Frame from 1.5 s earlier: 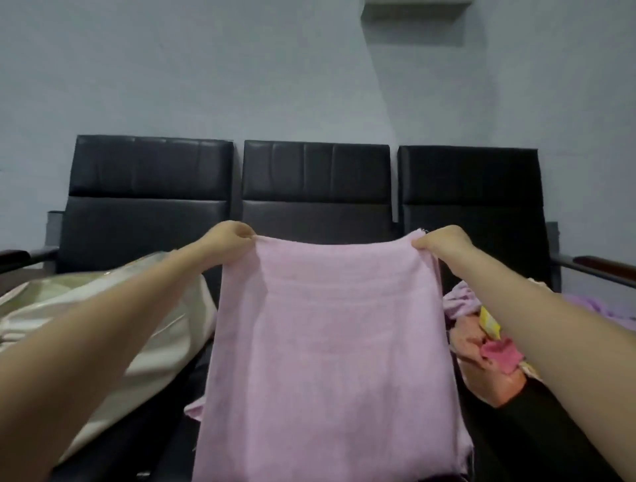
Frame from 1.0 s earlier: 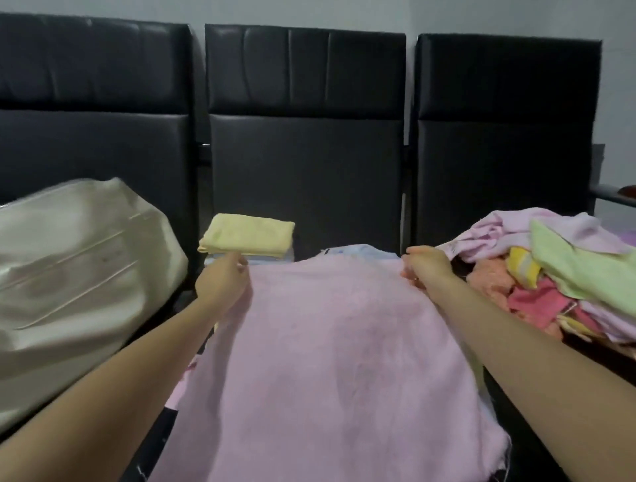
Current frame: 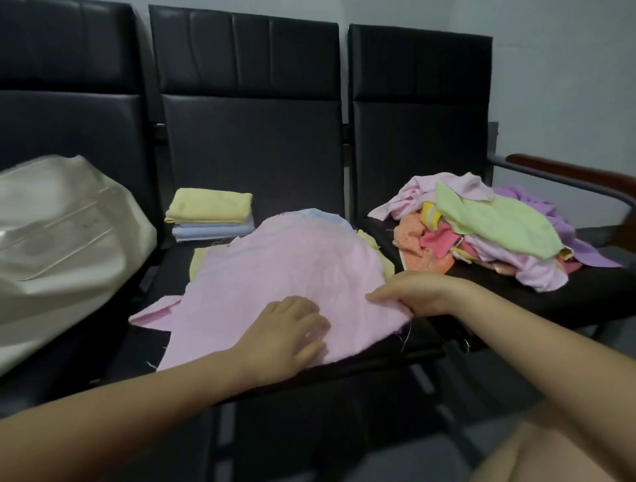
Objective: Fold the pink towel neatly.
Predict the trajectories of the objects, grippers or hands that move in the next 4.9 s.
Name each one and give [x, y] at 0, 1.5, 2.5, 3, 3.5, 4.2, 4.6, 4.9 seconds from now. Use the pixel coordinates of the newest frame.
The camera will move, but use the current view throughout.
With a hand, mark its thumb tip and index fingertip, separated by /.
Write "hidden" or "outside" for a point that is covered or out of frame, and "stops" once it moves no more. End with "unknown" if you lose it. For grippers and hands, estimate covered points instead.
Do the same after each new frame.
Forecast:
pink towel: [288, 283] [298, 271] [289, 255] [291, 263] [311, 254] [289, 251] [281, 259] [280, 253]
left hand: [322, 343]/[322, 328] [235, 262]/[220, 285] [203, 220]/[205, 234] [210, 252]/[207, 243] [301, 249]/[299, 233] [282, 230]/[277, 219] [267, 244]/[263, 230] [261, 237]/[263, 240]
right hand: [367, 302]/[364, 299] [384, 241]/[373, 241] [356, 203]/[346, 207] [347, 229]/[355, 236] [357, 236]/[367, 240] [313, 206]/[300, 205] [289, 238]/[300, 216] [291, 231]/[304, 238]

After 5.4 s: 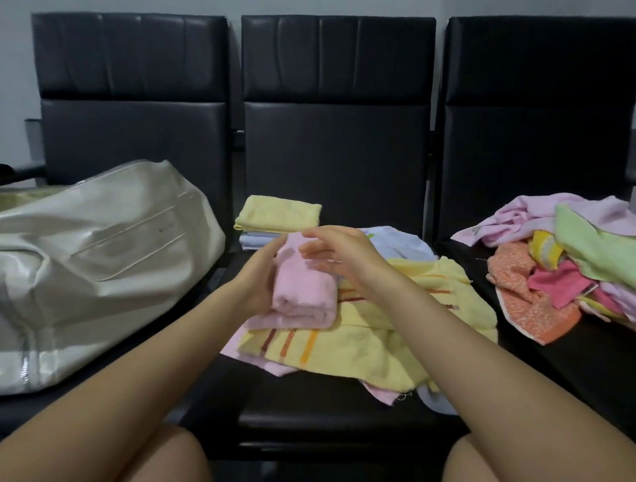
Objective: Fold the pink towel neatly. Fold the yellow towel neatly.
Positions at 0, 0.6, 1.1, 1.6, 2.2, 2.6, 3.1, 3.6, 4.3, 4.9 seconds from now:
pink towel: [301, 285] [282, 294] [289, 280] [317, 267] [317, 250] [297, 236] [284, 198] stops
yellow striped towel: [363, 333] [363, 333] [363, 333] [363, 333] [363, 333] [363, 333] [363, 333] [363, 333] [361, 328] [374, 295]
left hand: [290, 238]/[307, 261] [258, 278]/[256, 296] [270, 255]/[272, 277] [302, 229]/[301, 253] [296, 229]/[309, 238] [280, 226]/[284, 229] [256, 196]/[251, 181] [287, 201]/[290, 201] [315, 326]/[290, 328] [281, 222]/[302, 230]
right hand: [312, 232]/[304, 238] [284, 280]/[304, 281] [287, 259]/[290, 270] [319, 246]/[316, 254] [341, 228]/[326, 238] [315, 247]/[310, 250] [313, 195]/[320, 179] [338, 187]/[332, 190] [382, 296]/[380, 287] [388, 245]/[392, 260]

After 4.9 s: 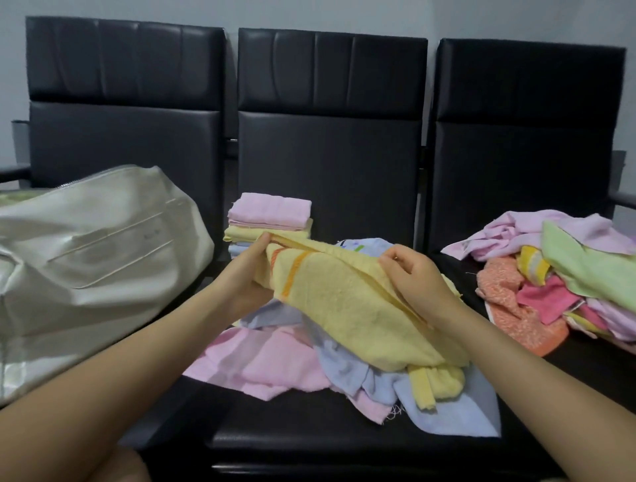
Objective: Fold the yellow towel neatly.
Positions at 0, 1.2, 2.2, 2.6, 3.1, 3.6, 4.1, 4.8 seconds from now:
yellow striped towel: [363, 308] [374, 282] [397, 276] [370, 289] [354, 305] [368, 286] [356, 332] [344, 319]
left hand: [270, 231]/[292, 240] [276, 213]/[254, 211] [386, 252]/[410, 278] [350, 223]/[359, 234] [303, 260]/[288, 273] [288, 235]/[277, 217] [249, 274]/[244, 251] [335, 418]/[331, 405]
right hand: [379, 257]/[382, 272] [374, 231]/[385, 238] [428, 217]/[410, 217] [389, 268]/[379, 273] [414, 269]/[409, 275] [474, 253]/[468, 253] [452, 271]/[447, 271] [356, 433]/[351, 405]

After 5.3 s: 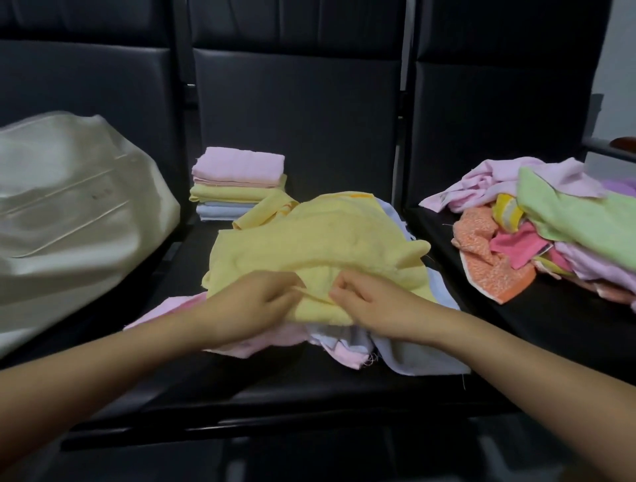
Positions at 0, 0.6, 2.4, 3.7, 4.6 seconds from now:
yellow striped towel: [318, 253] [323, 247] [342, 303] [321, 305] [319, 293]
left hand: [304, 290]/[297, 308] [255, 226]/[251, 245] [279, 252]/[278, 258] [273, 226]/[277, 236] [263, 209]/[255, 223]
right hand: [323, 293]/[338, 304] [386, 219]/[391, 229] [426, 266]/[431, 281] [387, 227]/[386, 232] [396, 235]/[397, 240]

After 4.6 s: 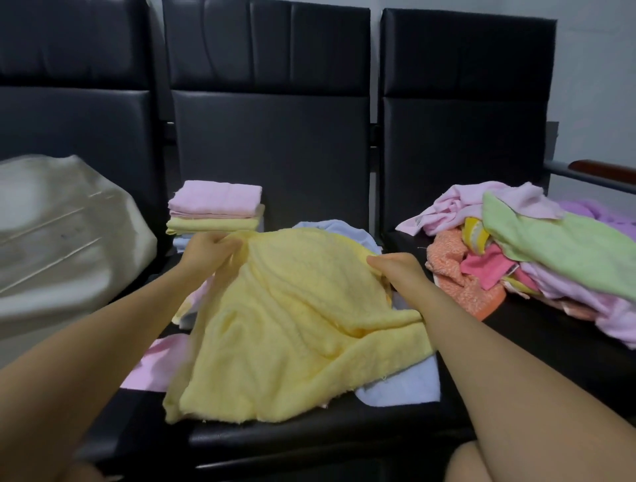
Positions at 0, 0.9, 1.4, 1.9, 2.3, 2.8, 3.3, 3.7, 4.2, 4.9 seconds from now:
yellow striped towel: [293, 323] [258, 171] [288, 318] [294, 338] [300, 341] [281, 340] [289, 321] [288, 323] [277, 329] [282, 318]
left hand: [236, 241]/[227, 255] outside [173, 179]/[171, 189] [197, 237]/[200, 241] [202, 244]/[208, 247] [194, 263]/[191, 279] [171, 387]/[147, 403] [173, 364]/[159, 364] [129, 433]/[128, 422] [185, 447]/[172, 413]
right hand: [367, 261]/[369, 266] outside [383, 183]/[376, 185] [359, 235]/[357, 229] [344, 235]/[355, 221] [296, 254]/[294, 241] [218, 408]/[226, 384] [214, 405]/[224, 391] outside/[202, 420] [215, 406]/[224, 409]

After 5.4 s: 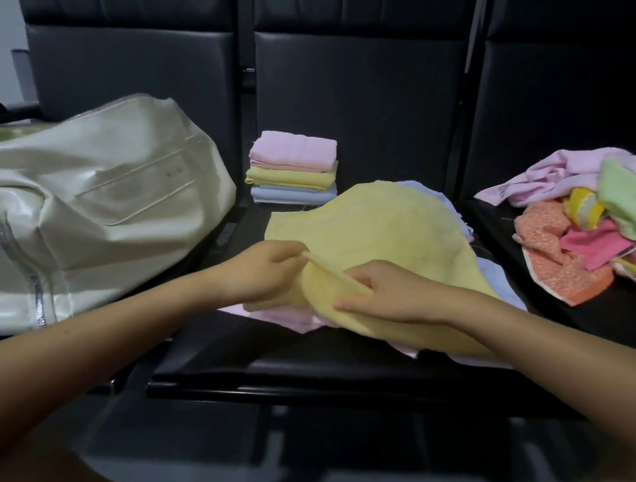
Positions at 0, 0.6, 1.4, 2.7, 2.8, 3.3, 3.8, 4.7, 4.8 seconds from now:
yellow striped towel: [373, 263] [369, 241] [374, 287] [385, 260] [382, 262] [375, 258] [381, 260] [354, 254] [355, 254]
left hand: [310, 255]/[301, 278] [279, 197]/[274, 217] [307, 277]/[296, 302] [378, 212]/[386, 209] [413, 247]/[412, 237] [414, 264]/[413, 240] [404, 261]/[402, 235] [351, 227]/[352, 232] [341, 223]/[346, 230]
right hand: [331, 302]/[355, 306] [465, 231]/[476, 250] [470, 287]/[457, 292] [463, 229]/[469, 242] [461, 237]/[468, 249] [500, 223]/[489, 238] [448, 247]/[460, 259] [398, 213]/[390, 204] [390, 224]/[403, 224]

